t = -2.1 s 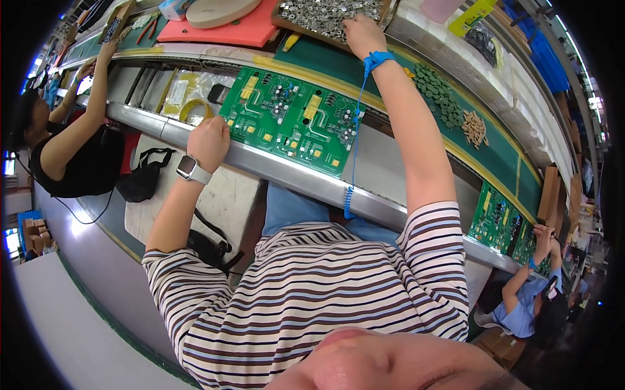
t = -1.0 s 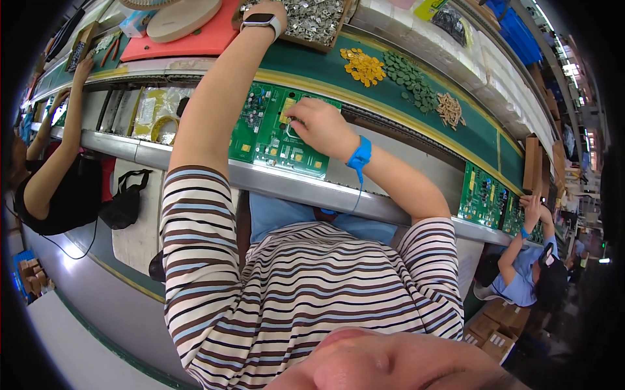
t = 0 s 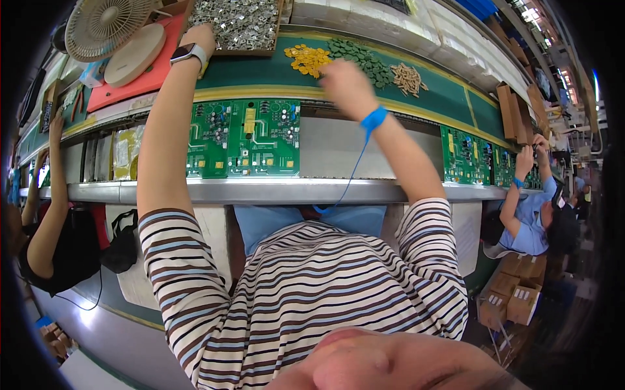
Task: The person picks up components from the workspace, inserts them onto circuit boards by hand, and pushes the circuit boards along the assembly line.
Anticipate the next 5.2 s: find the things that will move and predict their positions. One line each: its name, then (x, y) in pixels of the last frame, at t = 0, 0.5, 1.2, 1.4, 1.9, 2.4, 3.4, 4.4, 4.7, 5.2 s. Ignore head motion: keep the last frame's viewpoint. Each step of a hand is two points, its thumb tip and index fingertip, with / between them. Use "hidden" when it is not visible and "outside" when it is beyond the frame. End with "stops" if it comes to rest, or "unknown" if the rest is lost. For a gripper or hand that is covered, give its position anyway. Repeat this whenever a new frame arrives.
small silver metal terminal: hidden hidden (282, 41) (298, 62) (288, 99) (236, 107) (199, 156) (203, 161) stops
left hand: (211, 34)/(209, 31) (220, 26)/(217, 22) (282, 33)/(286, 34) (301, 55)/(307, 59) (285, 96)/(289, 97) (224, 108)/(229, 106) (194, 158)/(196, 152) (245, 147)/(247, 139) (189, 140)/(186, 131) (193, 151)/(191, 142)
right hand: (325, 83)/(321, 73) (375, 66)/(373, 57) (326, 43)/(327, 31) (311, 69)/(312, 57) (300, 108)/(302, 97) (250, 115)/(248, 106) (290, 93)/(282, 84) (274, 136)/(259, 116) (365, 84)/(358, 78) (361, 81)/(359, 76)

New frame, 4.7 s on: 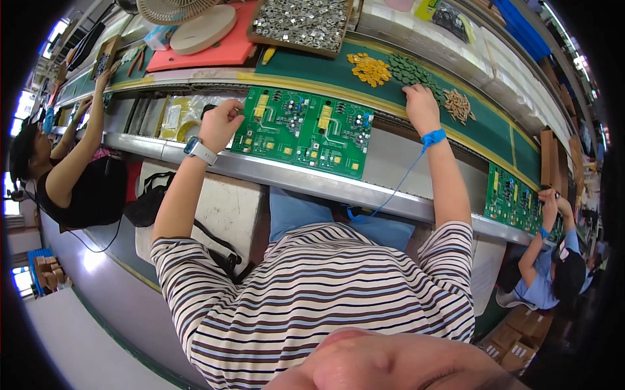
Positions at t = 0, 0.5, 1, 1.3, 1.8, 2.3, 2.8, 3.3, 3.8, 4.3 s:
green disc component: hidden (406, 88) (322, 122) (311, 133) (314, 135) (311, 138) (325, 140) hidden hidden hidden
small beige cylindrical component: hidden hidden hidden hidden hidden hidden hidden (466, 110) (464, 103) (394, 121)
left hand: (241, 117)/(240, 108) (243, 128)/(242, 119) (243, 130)/(246, 123) (243, 127)/(247, 122) (242, 129)/(248, 121) (243, 128)/(248, 121) (274, 118)/(283, 99) (369, 119)/(379, 107) (389, 117)/(400, 107) (391, 123)/(391, 117)
right hand: (411, 97)/(405, 91) (407, 94)/(406, 89) (328, 125)/(325, 119) (315, 135)/(311, 133) (318, 135)/(314, 135) (327, 142)/(318, 140) (455, 115)/(457, 108) (467, 114)/(468, 108) (465, 104)/(463, 103) (398, 122)/(390, 103)

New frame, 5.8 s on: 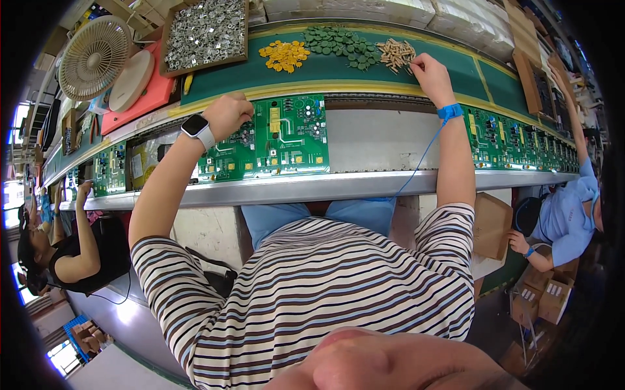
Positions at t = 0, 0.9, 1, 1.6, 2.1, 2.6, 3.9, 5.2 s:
green circuit board panel: (257, 138) (257, 138) (257, 138) (257, 138) (257, 138) (257, 138) (114, 184) hidden
green circuit board panel: (496, 140) (496, 140) (496, 140) (496, 140) (496, 140) (496, 140) (383, 165) (170, 190)
small beige cylindrical component: (410, 65) (354, 93) (338, 106) (331, 107) (331, 108) (344, 126) hidden hidden
left hand: (247, 117)/(248, 115) (251, 118)/(250, 116) (252, 117)/(251, 117) (256, 119)/(258, 115) (234, 138)/(237, 122) (201, 175)/(192, 155) (142, 188)/(116, 184) (233, 201)/(206, 171)
right hand: (413, 65)/(415, 63) (362, 93)/(361, 89) (346, 108)/(345, 104) (339, 110)/(336, 103) (337, 112)/(337, 108) (350, 126)/(350, 122) (311, 225)/(304, 200) (308, 99)/(289, 91)

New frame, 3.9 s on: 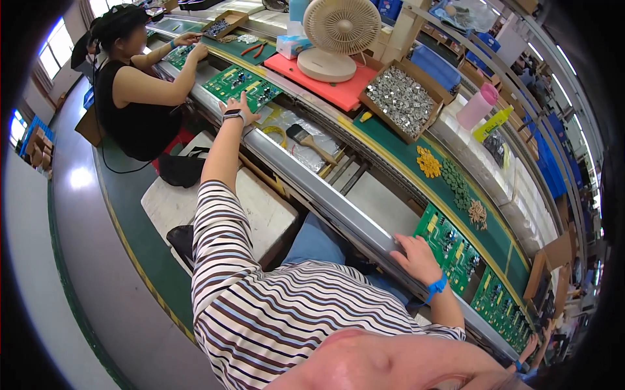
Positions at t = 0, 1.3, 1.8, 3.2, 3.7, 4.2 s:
green circuit board panel: (447, 250) (319, 148) (369, 162) (369, 172) stops
yellow disc component: hidden hidden (426, 155) (367, 186) stops
yellow disc component: hidden hidden hidden (376, 149) (323, 149) (325, 154)
left hand: (259, 118)/(242, 91) (349, 200)/(348, 165) (382, 221)/(391, 193) (374, 147)/(377, 144) (322, 151)/(320, 147) (322, 155)/(320, 153)
right hand: (393, 255)/(398, 237) (427, 186)/(421, 172) (427, 162)/(425, 158) (371, 191)/(370, 189) (369, 194)/(370, 194) (370, 196)/(371, 195)

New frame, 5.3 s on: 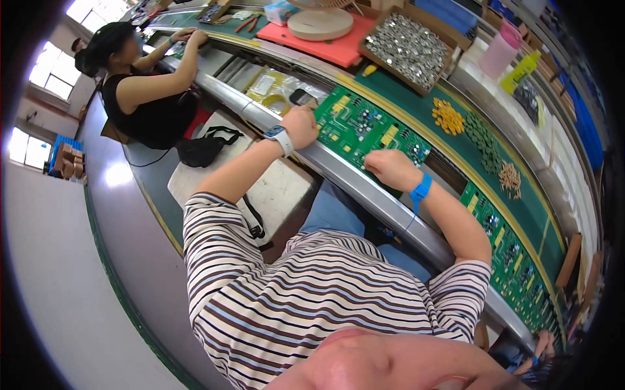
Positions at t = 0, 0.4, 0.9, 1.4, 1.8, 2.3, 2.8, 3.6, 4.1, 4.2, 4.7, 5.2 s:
small silver metal terminal: hidden hidden hidden hidden hidden hidden hidden hidden hidden (423, 59) (407, 140) (408, 148)
small silver metal terminal: hidden hidden hidden hidden hidden hidden hidden hidden hidden hidden (362, 88) (345, 124)
left hand: (312, 126)/(309, 128) (314, 133)/(313, 133) (317, 132)/(316, 130) (320, 130)/(321, 129) (320, 97)/(315, 91) (400, 59)/(395, 57) (407, 55)/(408, 54) (406, 52)/(407, 50) (411, 46)/(407, 43) (408, 48)/(403, 44) (357, 90)/(359, 85) (340, 125)/(343, 121)
right hand: (369, 169)/(371, 168) (368, 177)/(370, 177) (370, 175)/(371, 175) (376, 178)/(375, 172) (410, 156)/(412, 154) (421, 80)/(421, 81) (416, 60)/(418, 60) (422, 64)/(424, 61) (420, 64)/(418, 59) (412, 65)/(413, 62) (393, 165)/(391, 157) (394, 160)/(395, 158)

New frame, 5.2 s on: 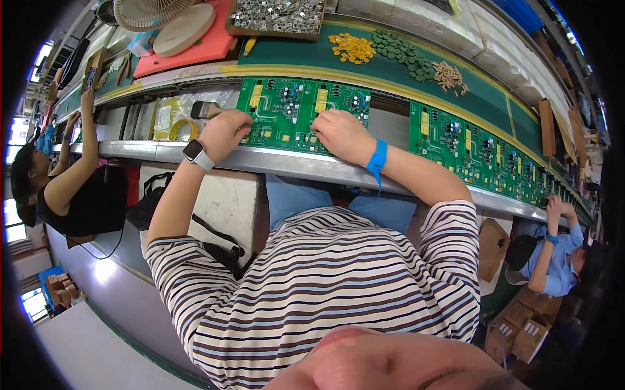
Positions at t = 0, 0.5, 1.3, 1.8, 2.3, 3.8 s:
green disc component: hidden hidden hidden (305, 101) (315, 119) (327, 115)
green disc component: hidden hidden hidden (301, 103) (244, 109) (259, 112)
left hand: (246, 130)/(247, 123) (241, 127)/(243, 122) (272, 132)/(276, 121) (303, 114)/(312, 99) (245, 114)/(243, 107) (256, 113)/(257, 110)
right hand: (320, 133)/(320, 131) (345, 103)/(339, 93) (409, 59)/(409, 55) (304, 105)/(306, 107) (319, 122)/(316, 117) (330, 119)/(328, 114)

